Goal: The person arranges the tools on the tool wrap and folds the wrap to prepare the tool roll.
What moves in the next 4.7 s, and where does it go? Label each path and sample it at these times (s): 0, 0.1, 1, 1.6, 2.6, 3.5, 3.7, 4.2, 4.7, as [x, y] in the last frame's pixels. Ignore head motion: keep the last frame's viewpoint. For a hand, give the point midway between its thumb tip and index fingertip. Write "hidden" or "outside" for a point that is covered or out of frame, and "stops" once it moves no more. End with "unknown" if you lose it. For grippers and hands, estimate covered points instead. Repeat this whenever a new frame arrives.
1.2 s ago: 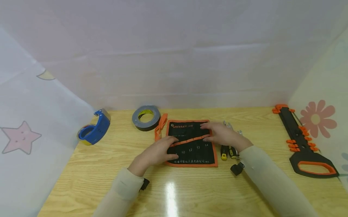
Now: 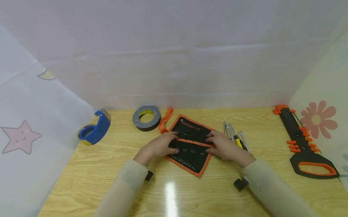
left hand: [174, 145] [174, 144] [171, 151] [172, 149] [175, 142] [173, 151] [174, 151] stops
right hand: [201, 146] [201, 147] [198, 137] [200, 141] [203, 147] [198, 141] [198, 143] [200, 146] [201, 147]

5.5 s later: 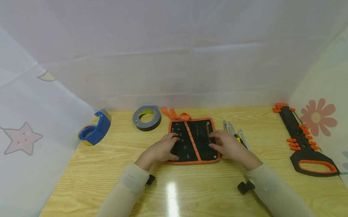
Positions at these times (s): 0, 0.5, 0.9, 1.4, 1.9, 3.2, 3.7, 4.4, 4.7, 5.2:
black and yellow flathead screwdriver: [225, 127] [225, 127] [225, 141] [220, 141] [218, 140] [225, 135] [224, 139] [226, 146] [225, 149] [220, 150]
right hand: [205, 141] [218, 142] [220, 148] [218, 148] [217, 148] [227, 142] [228, 141] [231, 143] [229, 147] [224, 149]

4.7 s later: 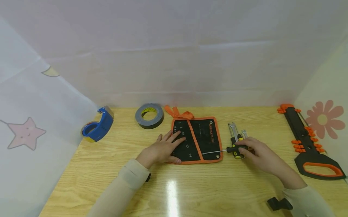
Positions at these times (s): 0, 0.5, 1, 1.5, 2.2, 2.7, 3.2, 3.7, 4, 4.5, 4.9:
black and yellow flathead screwdriver: [230, 149] [224, 150] [219, 152] [211, 154] [207, 155] stops
right hand: [232, 147] [227, 150] [221, 153] [214, 153] [208, 154] [206, 153] [203, 155] [205, 153] [213, 149] [227, 145] [231, 148]

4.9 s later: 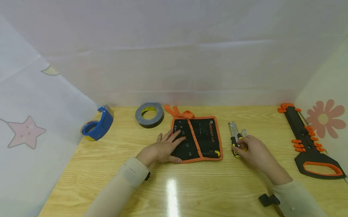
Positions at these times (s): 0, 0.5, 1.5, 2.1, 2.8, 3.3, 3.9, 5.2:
black and yellow screwdriver: [233, 140] [233, 140] [236, 136] [231, 134] [226, 139] [222, 143] [216, 143] [205, 144]
right hand: [231, 147] [230, 150] [235, 144] [235, 140] [231, 141] [226, 143] [219, 143] [207, 144]

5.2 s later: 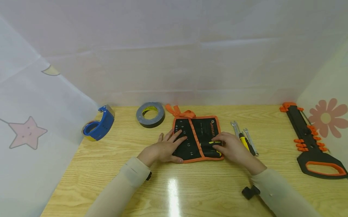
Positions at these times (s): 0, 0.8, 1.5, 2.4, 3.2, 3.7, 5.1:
right hand: [208, 144] [208, 144] [224, 140] [232, 137] [231, 138] [233, 136] [232, 127]

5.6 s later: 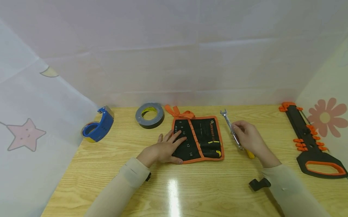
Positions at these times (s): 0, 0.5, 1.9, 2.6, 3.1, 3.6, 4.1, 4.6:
large silver combination wrench: [232, 130] [226, 128] [213, 137] [207, 137] [200, 138] [205, 137] stops
right hand: [227, 126] [222, 128] [209, 138] [203, 138] [196, 139] [201, 136] [213, 136] [213, 137]

